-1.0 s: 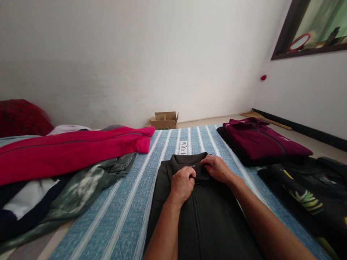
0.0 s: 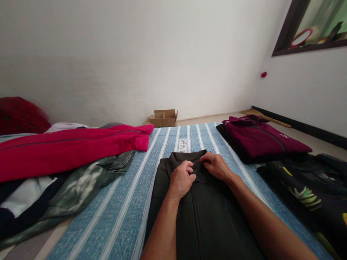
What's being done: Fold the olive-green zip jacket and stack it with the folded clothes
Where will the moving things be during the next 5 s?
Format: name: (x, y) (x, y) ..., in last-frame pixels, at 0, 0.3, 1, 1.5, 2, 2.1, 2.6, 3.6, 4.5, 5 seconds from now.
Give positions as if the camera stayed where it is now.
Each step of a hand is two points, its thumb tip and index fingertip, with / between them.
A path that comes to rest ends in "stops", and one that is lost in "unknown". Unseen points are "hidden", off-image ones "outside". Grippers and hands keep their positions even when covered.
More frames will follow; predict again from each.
right hand: (206, 164)/(199, 163) (206, 165)/(197, 163) (202, 171)/(197, 174) (200, 171)/(196, 172) (206, 184)/(205, 184) (206, 184)/(206, 186) stops

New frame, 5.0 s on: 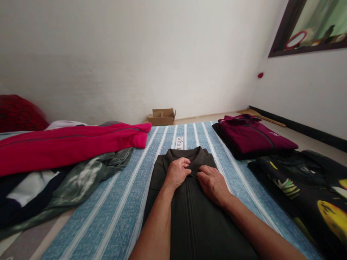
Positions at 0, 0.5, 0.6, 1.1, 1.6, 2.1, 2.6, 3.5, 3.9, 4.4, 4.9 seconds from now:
olive-green zip jacket: (189, 202) (189, 202) (189, 203) (190, 202) (187, 199) (186, 197) (189, 193) (192, 194) stops
left hand: (190, 172)/(191, 164) (189, 172)/(191, 163) (189, 172)/(191, 163) (189, 172)/(190, 161) (185, 166)/(185, 157) (172, 155)/(178, 149) (171, 156)/(178, 152) (172, 156)/(178, 153) (172, 155)/(178, 154) (173, 154)/(178, 154) (176, 156)/(179, 154)
right hand: (199, 176)/(200, 182) (199, 177)/(200, 182) (199, 176)/(200, 182) (199, 177)/(200, 182) (199, 177)/(199, 182) (199, 178)/(198, 183) (200, 175)/(197, 176) (200, 152)/(197, 154) (201, 152)/(197, 154) (193, 154)/(190, 154) (192, 155)/(190, 155)

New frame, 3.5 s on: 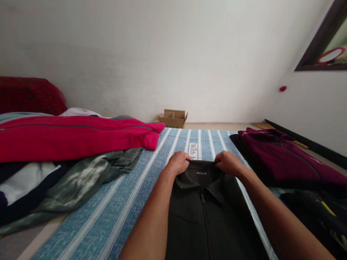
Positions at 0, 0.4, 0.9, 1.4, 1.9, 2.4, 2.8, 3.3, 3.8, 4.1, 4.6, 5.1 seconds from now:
right hand: (219, 166)/(214, 166) (220, 165)/(215, 166) (210, 166)/(206, 166) (209, 167)/(207, 167) (209, 167)/(209, 167) (208, 166)/(208, 166) (208, 164)/(208, 166) (208, 165)/(211, 167) (207, 166)/(211, 166) stops

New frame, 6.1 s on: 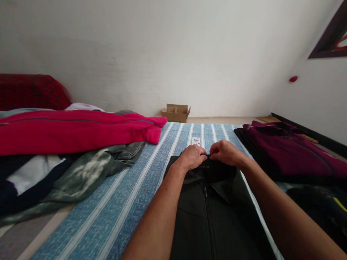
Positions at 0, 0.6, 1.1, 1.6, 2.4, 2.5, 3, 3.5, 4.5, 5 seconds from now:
left hand: (205, 158)/(205, 161) (205, 159)/(206, 162) (204, 158)/(206, 161) (205, 159)/(207, 162) (204, 159)/(206, 162) (204, 158)/(206, 162) (206, 159)/(206, 163) (205, 157)/(207, 161) (188, 155)/(190, 156) (187, 155)/(189, 154)

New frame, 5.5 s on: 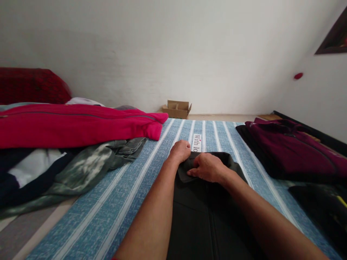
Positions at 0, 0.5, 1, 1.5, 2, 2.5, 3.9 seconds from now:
left hand: (187, 150)/(190, 151) (188, 146)/(190, 144) (188, 145)/(191, 145) (194, 143)/(195, 143) (192, 156)/(199, 156) (184, 166)/(197, 165) (187, 171)/(192, 171)
right hand: (189, 173)/(197, 175) (193, 182)/(199, 178) (194, 183)/(198, 178) (215, 155)/(217, 160) (227, 167)/(224, 170) (196, 176)/(202, 180) (198, 182)/(201, 185)

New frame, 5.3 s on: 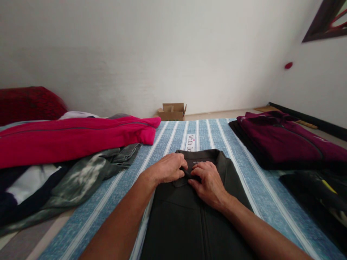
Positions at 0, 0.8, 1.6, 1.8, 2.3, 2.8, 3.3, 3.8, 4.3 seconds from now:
olive-green zip jacket: (201, 205) (201, 203) (201, 203) (201, 203) (203, 214) (206, 228) (208, 234) stops
left hand: (181, 174)/(186, 173) (183, 178)/(192, 178) (209, 177)/(197, 182) (205, 178)/(197, 181) (204, 180)/(197, 178) (204, 181)/(200, 174) stops
right hand: (190, 182)/(191, 180) (188, 183)/(190, 178) (220, 161)/(211, 159) (221, 161)/(214, 160) (218, 160)/(215, 162) (206, 207)/(207, 190) (196, 254)/(201, 212) outside/(199, 222) outside/(200, 221)

